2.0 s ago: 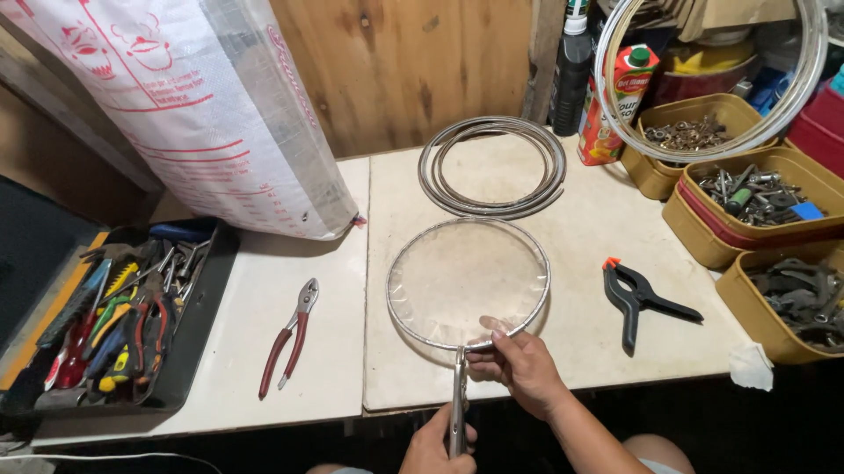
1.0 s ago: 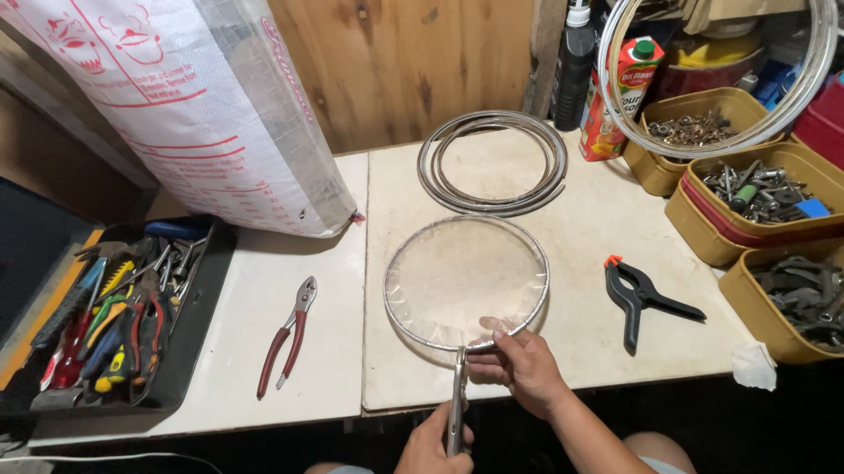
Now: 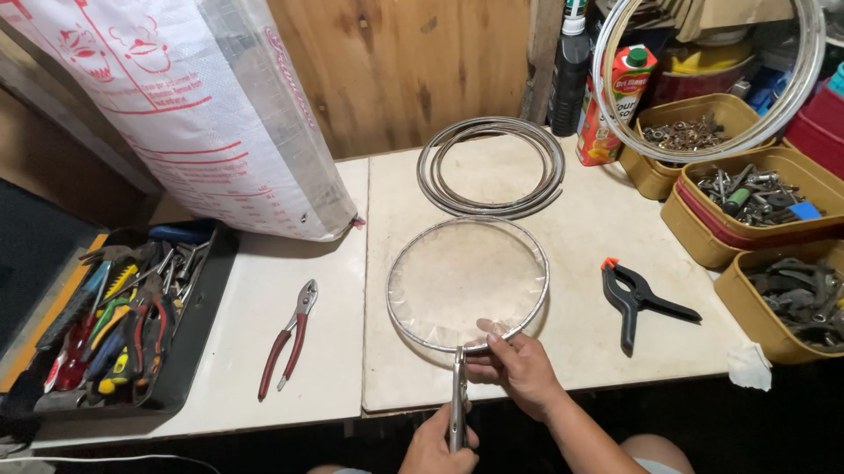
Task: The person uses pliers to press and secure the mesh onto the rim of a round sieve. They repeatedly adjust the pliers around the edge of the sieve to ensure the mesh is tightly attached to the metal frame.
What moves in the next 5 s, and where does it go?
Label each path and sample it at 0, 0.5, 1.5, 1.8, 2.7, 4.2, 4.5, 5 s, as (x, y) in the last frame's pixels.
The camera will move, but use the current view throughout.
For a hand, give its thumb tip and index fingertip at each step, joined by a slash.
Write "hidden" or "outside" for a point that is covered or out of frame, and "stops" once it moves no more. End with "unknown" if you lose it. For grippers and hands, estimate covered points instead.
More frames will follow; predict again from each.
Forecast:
left hand: (467, 452)/(474, 414) (467, 446)/(476, 417) (466, 444)/(475, 411) (462, 451)/(468, 413) (470, 447)/(476, 406) (467, 437)/(476, 415) (461, 434)/(473, 405) (465, 425)/(472, 405)

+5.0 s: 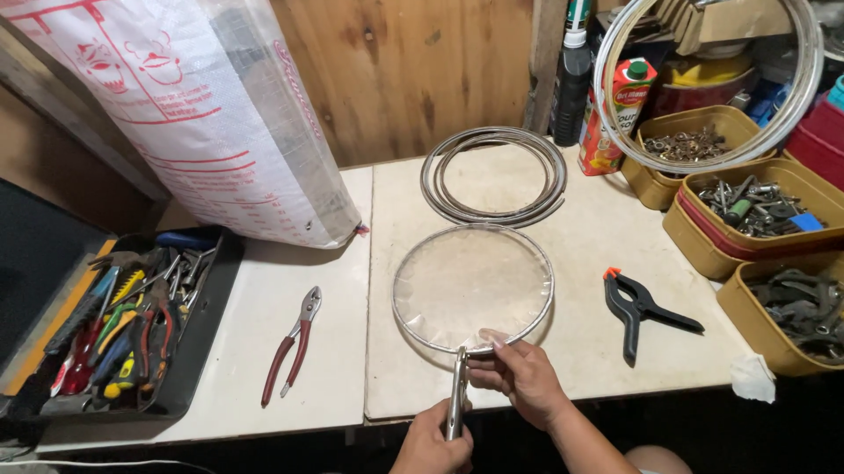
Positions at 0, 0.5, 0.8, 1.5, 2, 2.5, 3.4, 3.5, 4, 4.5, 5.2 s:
round metal-rimmed sieve: (473, 290) (473, 290) (471, 290) (473, 288) (480, 289) (478, 291) (481, 289) (482, 289) (475, 286) (460, 305) (462, 291)
silver locking pliers: (458, 396) (459, 399) (461, 402) (466, 403) (463, 402) (472, 403) (365, 354) (362, 343) (344, 337) stops
left hand: (467, 433)/(474, 414) (468, 434)/(476, 414) (476, 448)/(478, 415) (472, 448)/(480, 429) (473, 444)/(479, 422) (477, 436)/(483, 424) (386, 374)/(350, 347) (386, 360)/(349, 332) (430, 341)/(425, 329) (409, 353)/(408, 357) (420, 374)/(416, 349)
right hand: (494, 342)/(480, 338) (497, 341)/(479, 335) (501, 338)/(481, 335) (491, 344)/(475, 341) (489, 346)/(474, 345) (484, 350)/(471, 349) (501, 339)/(488, 327) (502, 339)/(491, 324) (511, 346)/(505, 314) (531, 335)/(519, 307) (521, 365)/(513, 325)

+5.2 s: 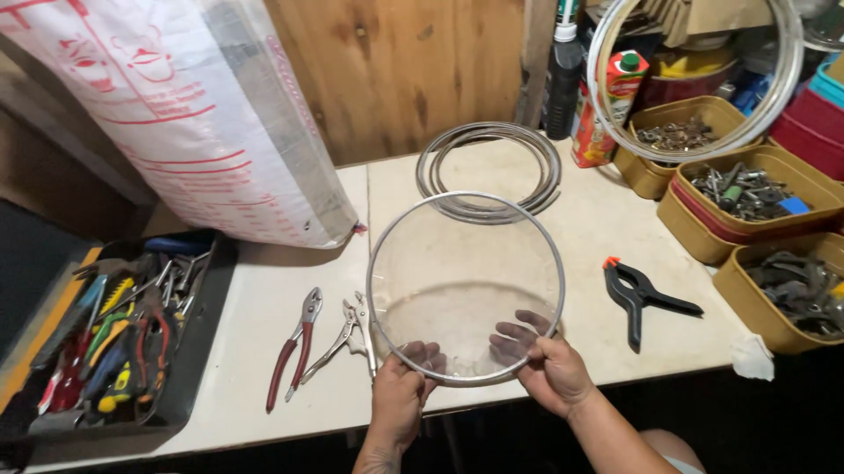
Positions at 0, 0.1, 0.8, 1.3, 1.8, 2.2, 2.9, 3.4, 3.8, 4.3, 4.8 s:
round metal-rimmed sieve: (466, 287) (466, 286) (473, 292) (517, 276) (536, 276) (542, 283) (519, 292) (507, 280) (502, 278) (499, 277) (495, 280)
silver locking pliers: (350, 337) (350, 337) (350, 337) (366, 342) (386, 358) (382, 381) (457, 432) (467, 418) stops
left hand: (427, 372)/(422, 347) (427, 375)/(422, 348) (423, 366)/(418, 355) (404, 396)/(351, 352) (435, 374)/(389, 355) (405, 447)/(367, 372) (467, 448)/(467, 425) (467, 473)/(484, 427) (461, 468)/(475, 447) (463, 465)/(476, 448) (464, 458)/(470, 453)
right hand: (528, 358)/(518, 319) (527, 359)/(518, 319) (537, 342)/(532, 306) (596, 290)/(591, 263) (615, 295)/(609, 267) (623, 302)/(615, 272) (587, 282)/(580, 251) (571, 259)/(553, 230) (562, 253)/(542, 222) (557, 252)/(534, 219) (554, 255)/(529, 219)

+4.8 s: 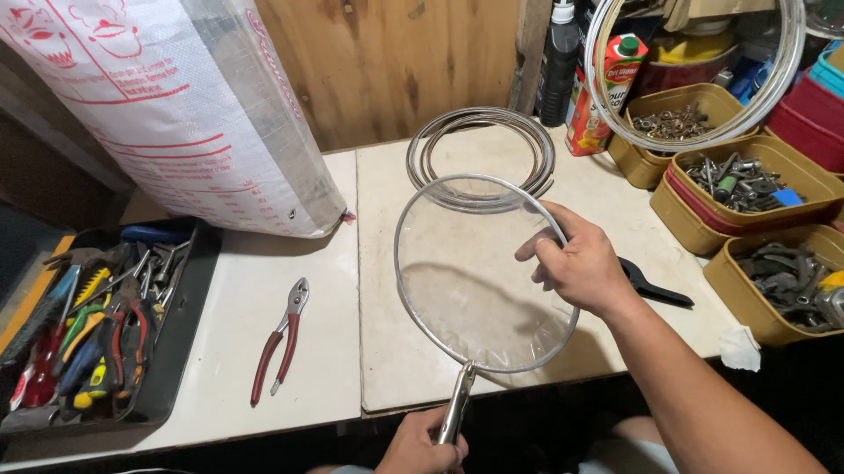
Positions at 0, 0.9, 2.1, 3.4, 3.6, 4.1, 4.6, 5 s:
round metal-rimmed sieve: (487, 273) (481, 259) (457, 303) stops
silver locking pliers: (458, 407) (367, 394) (327, 343) (327, 343) (327, 343) (327, 343) (319, 332) (306, 330)
red-handled slip-joint pliers: (283, 334) (283, 334) (283, 334) (283, 334) (283, 334) (283, 334) (272, 330) (271, 318)
left hand: (454, 452)/(460, 447) (379, 429)/(391, 401) (409, 336)/(386, 311) (412, 338)/(398, 324) (412, 339)/(398, 324) (411, 339)/(398, 324) (383, 337)/(364, 313) (341, 348)/(282, 304)
right hand: (548, 248)/(523, 210) (545, 264)/(535, 224) (567, 297)/(563, 282) (555, 300)/(554, 288) (555, 300)/(553, 288) (554, 301)/(553, 289) (509, 332)/(508, 312) (513, 331)/(513, 309)

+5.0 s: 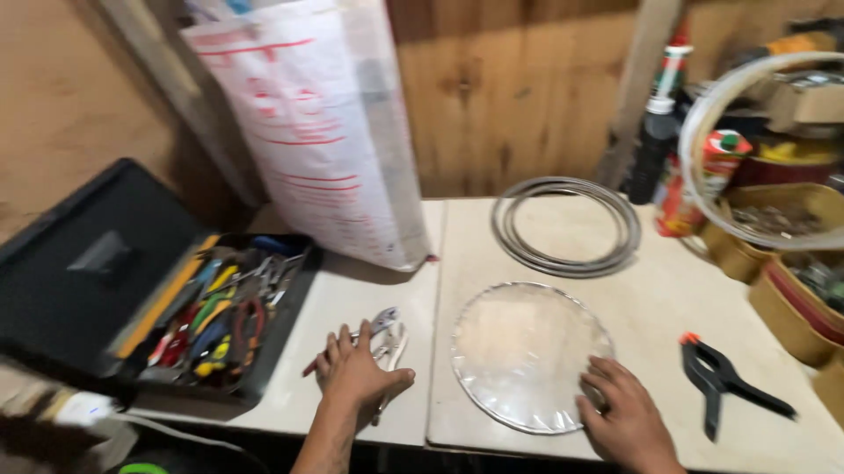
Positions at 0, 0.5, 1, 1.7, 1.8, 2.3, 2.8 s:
round metal-rimmed sieve: (533, 357) (533, 357) (542, 358) (520, 325) (520, 325) (530, 327) (535, 367)
silver locking pliers: (388, 353) (298, 387) (330, 355) stops
red-handled slip-joint pliers: (359, 336) (303, 328) (330, 300) stops
left hand: (412, 378)/(366, 326) (369, 353)/(342, 327) (522, 415)/(514, 416) (529, 418)/(517, 385) (529, 417)/(517, 385) (551, 374)/(527, 386) (529, 425)/(528, 411)
right hand: (580, 400)/(582, 378) (559, 434)/(563, 389) (558, 443)/(561, 434) (562, 404)/(567, 368) (564, 401)/(573, 376) (580, 378)/(604, 366) (602, 416)/(587, 400)

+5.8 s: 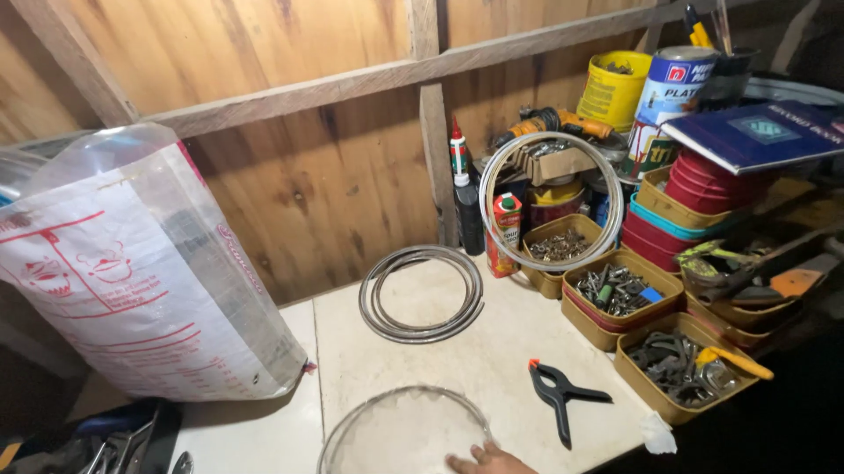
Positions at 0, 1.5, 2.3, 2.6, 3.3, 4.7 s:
right hand: outside/(443, 461) outside/(445, 470) outside outside outside/(451, 465) (470, 472)/(440, 470)

